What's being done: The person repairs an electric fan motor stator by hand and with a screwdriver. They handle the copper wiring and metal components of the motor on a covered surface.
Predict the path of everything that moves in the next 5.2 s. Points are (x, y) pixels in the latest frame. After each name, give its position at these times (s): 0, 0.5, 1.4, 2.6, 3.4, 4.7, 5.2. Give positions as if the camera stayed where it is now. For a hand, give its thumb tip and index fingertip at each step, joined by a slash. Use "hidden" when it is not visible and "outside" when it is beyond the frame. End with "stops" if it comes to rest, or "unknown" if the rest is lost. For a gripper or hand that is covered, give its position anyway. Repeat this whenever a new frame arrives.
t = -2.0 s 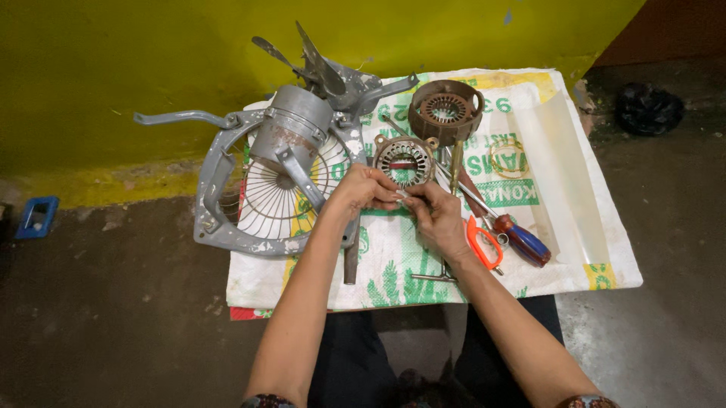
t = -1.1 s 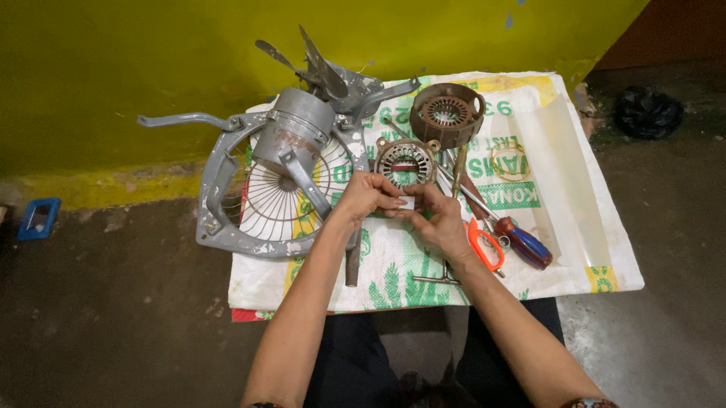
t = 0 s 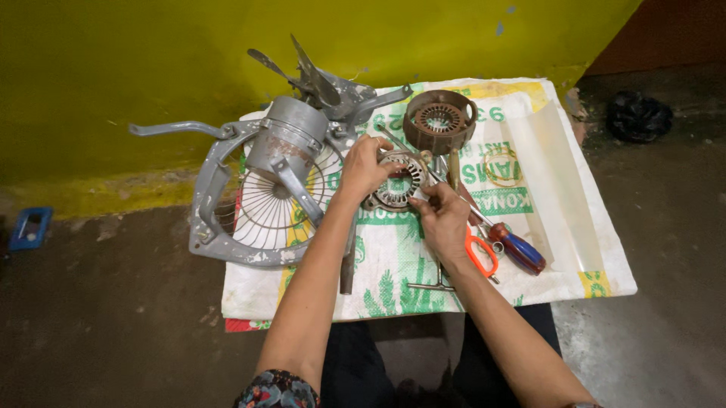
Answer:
small white insulation paper piece: (419, 196) (420, 196) hidden (383, 198) hidden (385, 198) (384, 198)
left hand: (403, 168)/(388, 148) (399, 173)/(383, 154) (391, 167)/(370, 134) (379, 160)/(381, 151) stops
right hand: (414, 199)/(423, 195) (415, 202)/(423, 196) (419, 200)/(419, 196) (385, 202)/(388, 205) (381, 196)/(390, 201) (385, 207)/(388, 197) (385, 200)/(387, 201)

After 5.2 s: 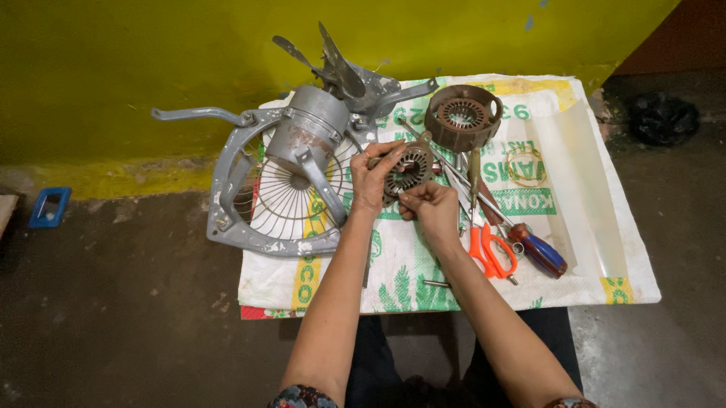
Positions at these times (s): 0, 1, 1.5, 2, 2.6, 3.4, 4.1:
small white insulation paper piece: (402, 193) (399, 190) hidden hidden hidden hidden (419, 166)
right hand: (402, 195)/(404, 196) (401, 192)/(402, 195) (401, 188)/(402, 193) (406, 190)/(403, 193) (405, 187)/(406, 189) (403, 198)/(409, 181) (411, 200)/(429, 199)

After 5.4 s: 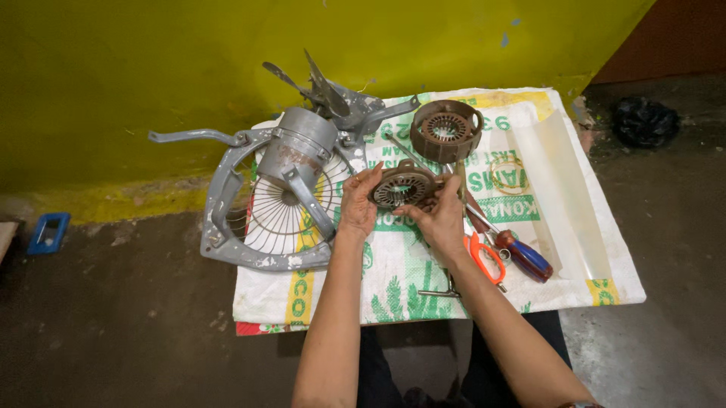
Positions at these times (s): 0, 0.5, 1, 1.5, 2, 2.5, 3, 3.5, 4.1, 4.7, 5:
slotted metal stator with mounting lugs: (403, 189) (403, 191) (404, 192) (404, 192) (405, 186) (401, 187) (401, 183) (400, 180) (393, 177) (393, 186) (393, 187)
left hand: (377, 174)/(382, 168) (380, 175)/(383, 173) (381, 176)/(381, 175) (381, 175)/(385, 173) (381, 174)/(385, 171) (403, 169)/(405, 165) (403, 171)/(399, 161) (399, 165)/(392, 156) (357, 160)/(368, 152) (380, 172)/(364, 152) (379, 172)/(370, 160)
right hand: (400, 206)/(434, 183) (396, 204)/(433, 184) (397, 209)/(430, 168) (399, 207)/(428, 179) (421, 192)/(435, 163) (442, 192)/(435, 178) (432, 189)/(431, 179) (436, 186)/(433, 178) (440, 188)/(430, 179) (421, 234)/(418, 226) (418, 257)/(421, 241)

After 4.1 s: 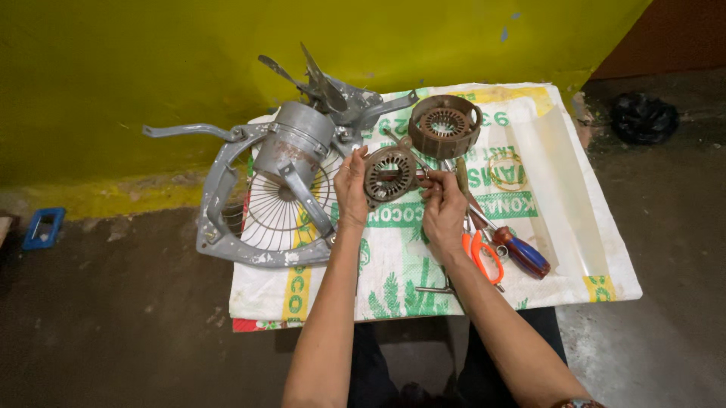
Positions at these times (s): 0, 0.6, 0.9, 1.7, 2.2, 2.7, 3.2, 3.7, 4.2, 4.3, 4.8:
slotted metal stator with mounting lugs: (390, 175) (391, 184) (391, 184) (401, 185) stops
small white insulation paper piece: hidden (414, 248) (413, 245) (411, 205) (413, 207) (415, 210) (415, 210) (414, 209) (412, 199) (411, 203) (413, 210)
left hand: (355, 157)/(365, 149) (377, 170)/(361, 150) (377, 170)/(367, 157) (408, 205)/(408, 202) (408, 205)/(410, 203) (413, 215)/(410, 211) (419, 215)/(410, 213) (417, 213)/(411, 213) (410, 198)/(410, 197) (411, 197)/(411, 199) (411, 208)/(409, 202)
right hand: (437, 185)/(428, 176) (419, 232)/(416, 223) (416, 254)/(419, 238) (419, 208)/(414, 202) (420, 206)/(421, 206) (422, 211)/(419, 211) (425, 213)/(422, 213) (422, 214)/(421, 213) (417, 205)/(420, 203) stops

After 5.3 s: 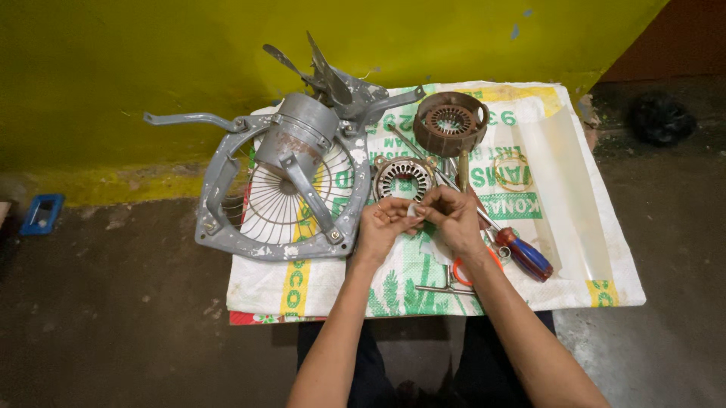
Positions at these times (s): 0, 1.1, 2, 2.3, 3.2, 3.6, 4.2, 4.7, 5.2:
left hand: (415, 218)/(415, 205) (411, 212)/(411, 208) (413, 213)/(414, 207) (413, 214)/(415, 208) (411, 211)/(414, 206) (413, 209)/(415, 205) (413, 203)/(412, 205) stops
right hand: (420, 210)/(423, 208) (422, 207)/(422, 206) (421, 210)/(420, 208) (419, 209)/(422, 211) (418, 207)/(419, 211) (422, 205)/(424, 206) (420, 208)/(430, 197) (420, 206)/(430, 193) (419, 208)/(421, 205)

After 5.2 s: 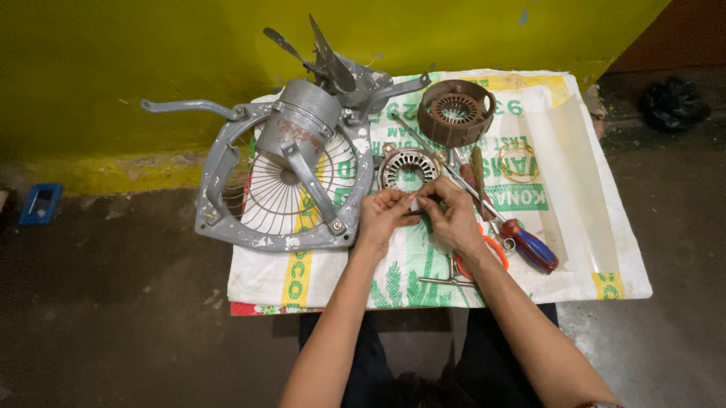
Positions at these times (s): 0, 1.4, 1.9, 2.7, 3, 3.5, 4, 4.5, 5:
left hand: (410, 196)/(412, 198) (411, 198)/(410, 203) (414, 198)/(415, 204) (410, 196)/(412, 200) (407, 198)/(410, 199) (420, 185)/(419, 191) stops

